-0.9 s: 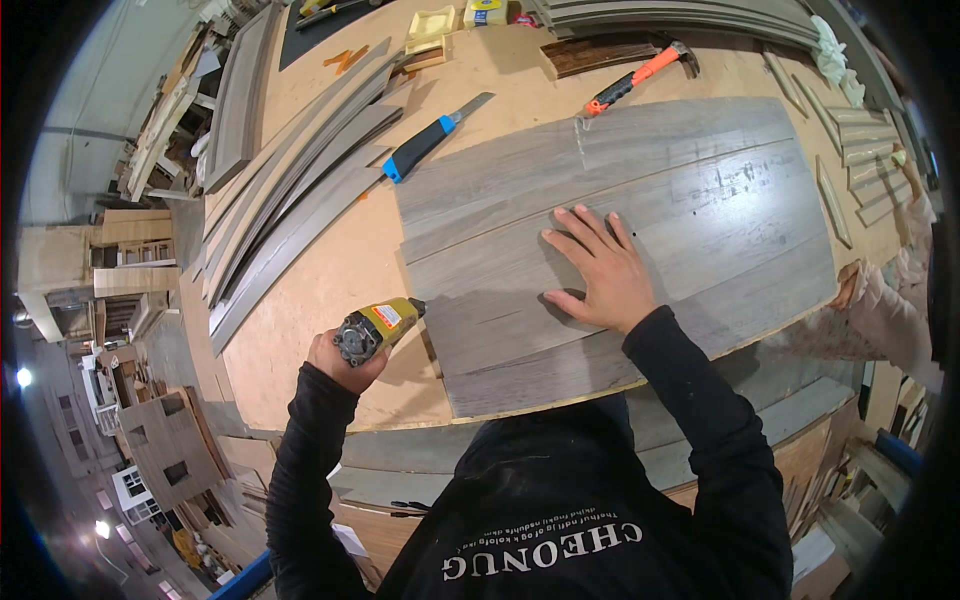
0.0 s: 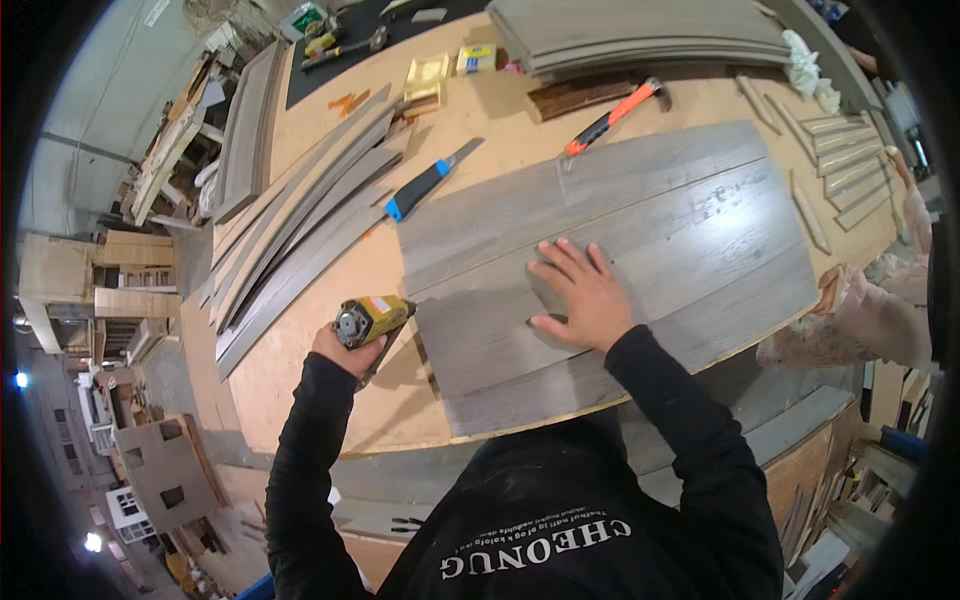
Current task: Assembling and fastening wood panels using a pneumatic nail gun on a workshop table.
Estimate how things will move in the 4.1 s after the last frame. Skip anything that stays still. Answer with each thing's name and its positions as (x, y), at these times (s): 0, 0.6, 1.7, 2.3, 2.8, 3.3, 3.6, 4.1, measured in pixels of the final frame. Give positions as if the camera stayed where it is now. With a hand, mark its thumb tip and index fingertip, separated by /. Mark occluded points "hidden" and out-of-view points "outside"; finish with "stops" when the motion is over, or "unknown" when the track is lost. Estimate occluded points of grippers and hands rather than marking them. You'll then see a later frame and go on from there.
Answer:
yellow pneumatic nail gun: (372, 321) (308, 357) hidden hidden (312, 380) stops
grey wood panel with edge trim: (603, 273) (603, 273) (690, 318) (622, 249) (630, 263) (595, 292) (608, 265) (576, 275)
left hand: (380, 341)/(368, 330) (351, 348)/(348, 338) (522, 158)/(501, 134) (309, 282)/(299, 275) (287, 331)/(263, 316) (328, 321)/(337, 313) (356, 276)/(359, 281) (352, 274)/(358, 286)
right hand: (543, 316)/(541, 266) (532, 327)/(537, 279) (778, 345)/(777, 340) (834, 257)/(829, 253) (823, 250)/(827, 250) (841, 261)/(836, 254) (819, 261)/(827, 264) (783, 207)/(793, 195)

